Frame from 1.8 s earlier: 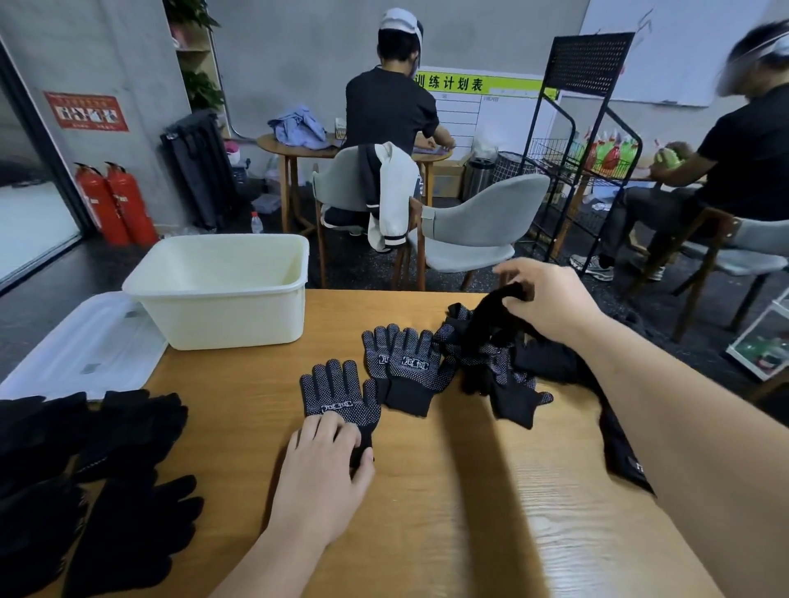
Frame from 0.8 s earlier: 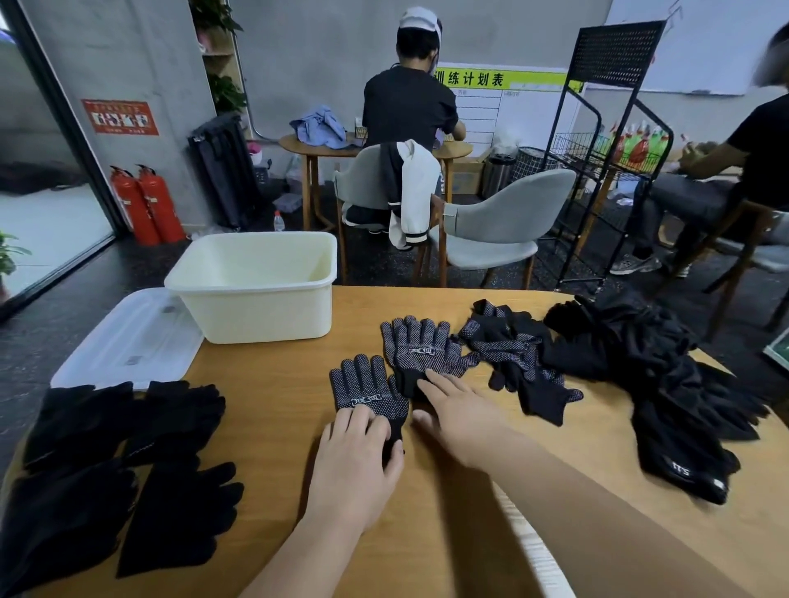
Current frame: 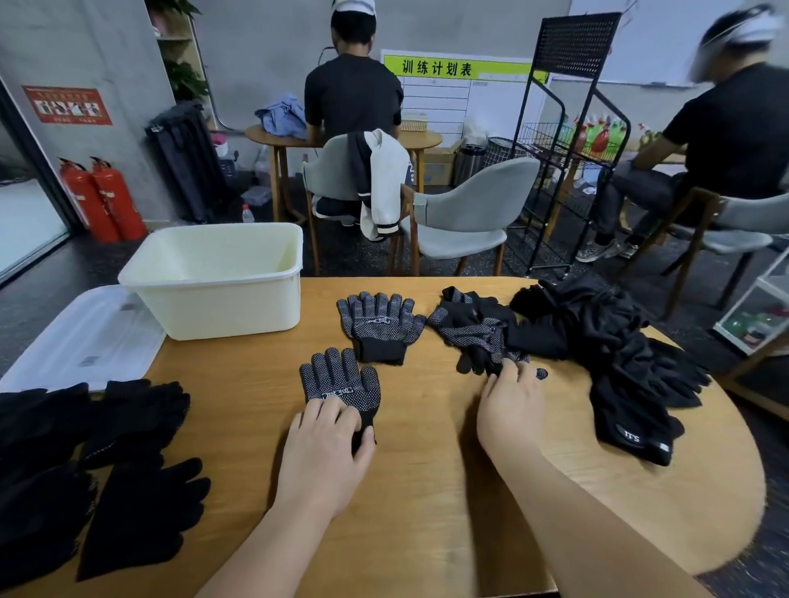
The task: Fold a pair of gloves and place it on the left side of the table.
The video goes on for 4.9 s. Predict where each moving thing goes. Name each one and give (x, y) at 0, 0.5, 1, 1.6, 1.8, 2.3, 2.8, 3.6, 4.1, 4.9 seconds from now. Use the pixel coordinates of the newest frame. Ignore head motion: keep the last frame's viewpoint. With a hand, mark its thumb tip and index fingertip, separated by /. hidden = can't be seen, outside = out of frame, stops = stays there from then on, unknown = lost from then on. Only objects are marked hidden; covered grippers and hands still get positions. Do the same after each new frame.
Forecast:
dotted grip glove: (513, 363) (508, 375) (505, 372) (505, 370) (514, 347) (507, 323) (491, 271) (412, 430) stops
black glove with white cuff logo: (540, 339) (540, 339) (540, 339) (540, 339) (540, 343) (540, 357) (509, 359) (454, 317) (449, 312) (568, 377)
left hand: (365, 429)/(351, 436) (365, 429)/(352, 436) (365, 428)/(352, 435) (365, 428)/(352, 434) (364, 428)/(351, 435) (363, 429)/(351, 436) (363, 428)/(350, 437) (376, 435)/(364, 414) (381, 432)/(365, 411) (379, 438)/(361, 420)
right hand: (495, 381)/(507, 369) (514, 388)/(516, 382) (511, 389)/(512, 389) (512, 372)/(521, 365) (526, 341)/(525, 309) (509, 294)/(499, 277) (504, 221)/(491, 212) (440, 398)/(428, 383) (432, 346)/(444, 325) (538, 414)/(546, 394)

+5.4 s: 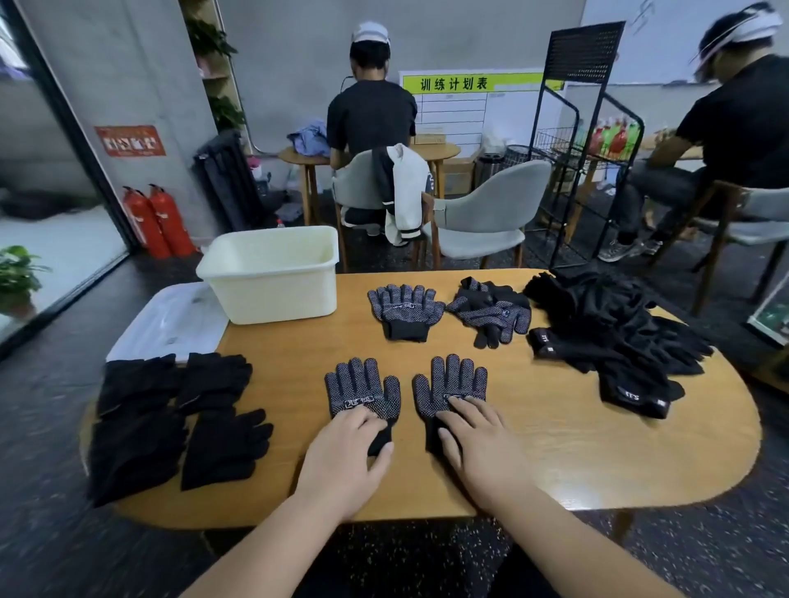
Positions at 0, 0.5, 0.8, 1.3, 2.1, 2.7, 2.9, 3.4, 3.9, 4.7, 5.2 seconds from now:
dotted grip glove: (362, 396) (359, 404) (357, 400) (348, 400) (348, 406) (421, 378) (440, 373) (433, 384) (436, 392) (435, 393) (429, 400)
dotted grip glove: (449, 395) (440, 395) (411, 405) (411, 405) (411, 405) (411, 405) (411, 405) (411, 405) (411, 405) (411, 408) (417, 398)
left hand: (392, 438)/(389, 418) (394, 435)/(381, 395) (394, 428)/(384, 390) (378, 438)/(378, 421) (365, 427)/(366, 427) (399, 453)/(396, 433) (406, 459)/(405, 429) (417, 466)/(424, 425) (418, 467)/(426, 431) (418, 467)/(425, 420) (420, 468)/(433, 432)
right hand: (442, 427)/(440, 419) (418, 435)/(419, 398) (417, 435)/(414, 397) (435, 444)/(429, 429) (376, 442)/(388, 435) (436, 343)/(418, 334) (451, 314)/(435, 302) (442, 412)/(429, 404) (465, 441)/(446, 427) (450, 447)/(439, 439) (426, 385)/(428, 359)

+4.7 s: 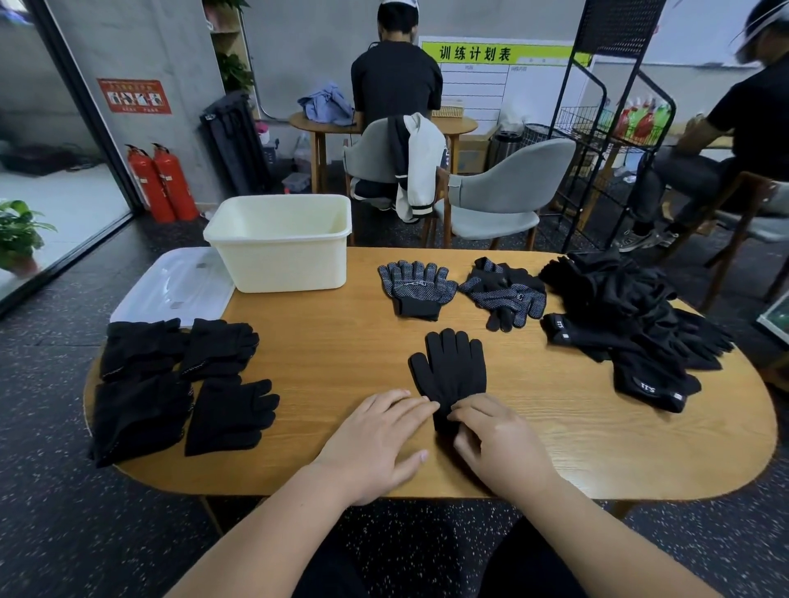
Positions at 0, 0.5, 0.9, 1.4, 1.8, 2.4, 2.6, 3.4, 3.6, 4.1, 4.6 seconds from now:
dotted grip glove: (449, 374) (439, 380) (432, 381) (440, 411) (435, 407) (434, 396) (433, 394) (433, 388) (433, 392) (437, 405) (436, 405)
dotted grip glove: (449, 390) (442, 378) (432, 365) (438, 388) (432, 400) (443, 391) (439, 390) (433, 388) (434, 389) (441, 394) (436, 384)
left hand: (428, 447)/(436, 400) (430, 448)/(445, 413) (425, 438)/(417, 401) (417, 428)/(412, 406) (428, 436)/(411, 391) (425, 425)/(426, 394) (421, 428)/(422, 423) (432, 438)/(424, 421) (430, 441)/(430, 410) (421, 423)/(420, 391) (409, 420)/(418, 379)
right hand: (461, 428)/(450, 420) (437, 364)/(440, 338) (415, 358)/(429, 328) (405, 395)/(418, 356) (449, 422)/(448, 387) (449, 430)/(449, 402) (445, 441)/(448, 429) (455, 431)/(458, 429) (463, 421)/(464, 418) (464, 426)/(469, 427) (459, 401)/(463, 408)

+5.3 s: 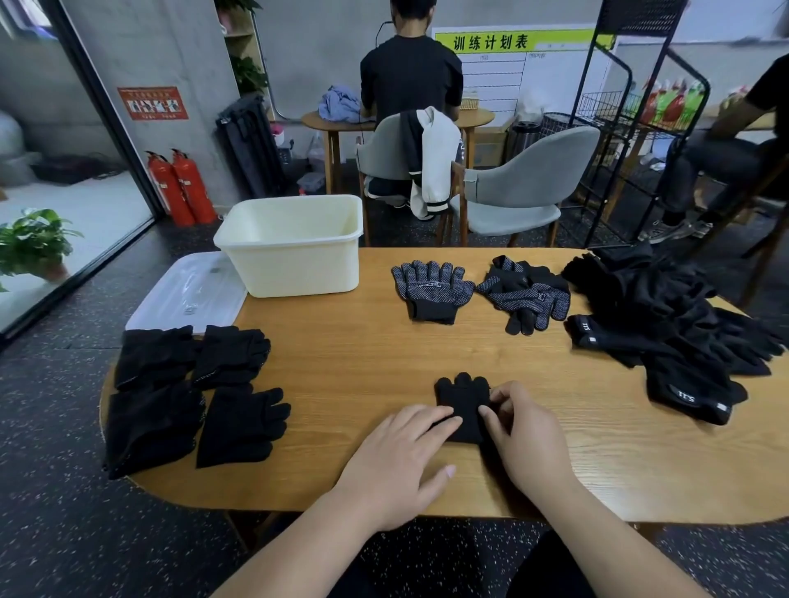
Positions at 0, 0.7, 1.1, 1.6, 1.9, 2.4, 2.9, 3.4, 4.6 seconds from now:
dotted grip glove: (465, 407) (462, 396) (458, 409) (445, 423) (414, 432) (370, 423) (257, 415) (245, 421) (238, 425)
dotted grip glove: (465, 411) (462, 400) (458, 413) (445, 426) (414, 436) (371, 427) (258, 419) (246, 425) (238, 428)
left hand: (454, 462)/(458, 413) (459, 466)/(457, 403) (444, 438)/(441, 400) (394, 417)/(390, 406) (394, 412)/(384, 406) (356, 403)/(343, 391) (235, 384)/(216, 380) (213, 415)/(220, 389) (330, 385)/(323, 353)
right hand: (485, 408)/(496, 402) (473, 409)/(478, 373) (481, 411)/(480, 391) (459, 432)/(458, 411) (414, 447)/(425, 421) (376, 430)/(381, 411) (268, 416)/(268, 389) (236, 455)/(245, 408) (358, 411)/(361, 364)

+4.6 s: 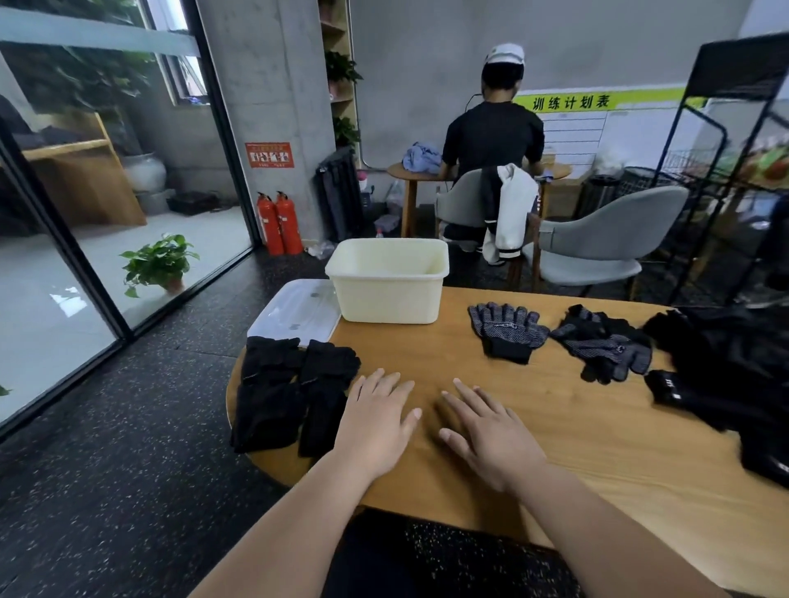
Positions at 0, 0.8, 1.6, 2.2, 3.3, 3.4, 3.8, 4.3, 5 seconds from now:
dotted grip glove: (605, 354) (605, 354) (605, 354) (605, 354) (584, 406) (569, 401) (575, 404) (618, 345) (574, 398)
left hand: (418, 402)/(411, 374) (541, 431)/(534, 399) (550, 420)/(536, 387) (546, 418)/(532, 388) (536, 414)/(526, 392) (534, 418)/(527, 399) (516, 444)/(522, 417) (500, 436)/(502, 411) (500, 437)/(504, 417)
right hand: (441, 428)/(444, 388) (570, 440)/(580, 409) (578, 388)/(591, 372) (575, 390)/(588, 372) (619, 393)/(611, 384) (588, 412)/(583, 401) (566, 434)/(559, 428) (625, 296)/(616, 295) (550, 427)/(554, 401)

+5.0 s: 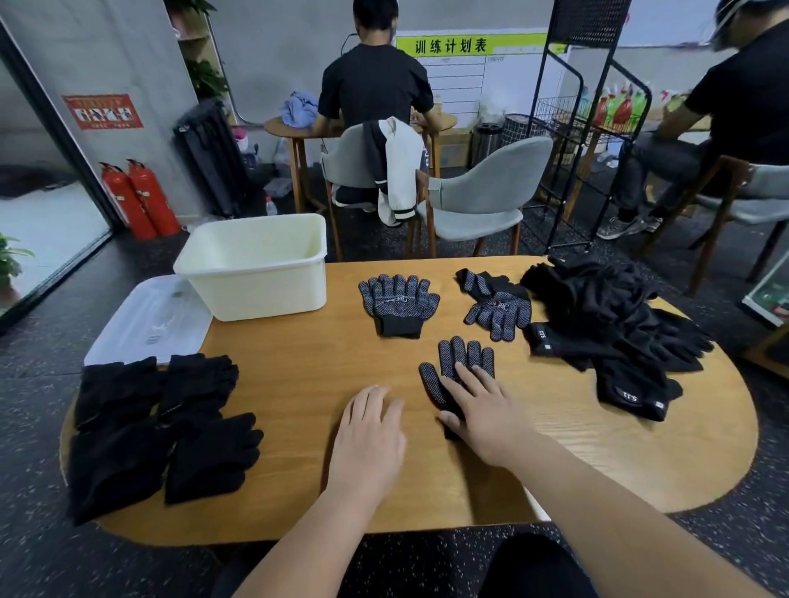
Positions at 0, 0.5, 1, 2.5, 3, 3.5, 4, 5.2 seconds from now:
dotted grip glove: (398, 303) (398, 303) (398, 303) (376, 351) (369, 394) (359, 403) stops
dotted grip glove: (457, 374) (459, 355) (459, 370) stops
left hand: (394, 424)/(398, 402) (393, 418)/(396, 399) (405, 405)/(402, 379) (391, 389)/(397, 375) (389, 436)/(389, 411) (399, 410)/(375, 374) (397, 422)/(376, 380) (377, 436)/(378, 437)
right hand: (440, 404)/(445, 373) (437, 380)/(450, 349) (453, 402)/(454, 386) (453, 398)/(457, 386) (451, 411)/(452, 405) (423, 399)/(436, 365) (425, 413)/(437, 376) (427, 450)/(426, 437)

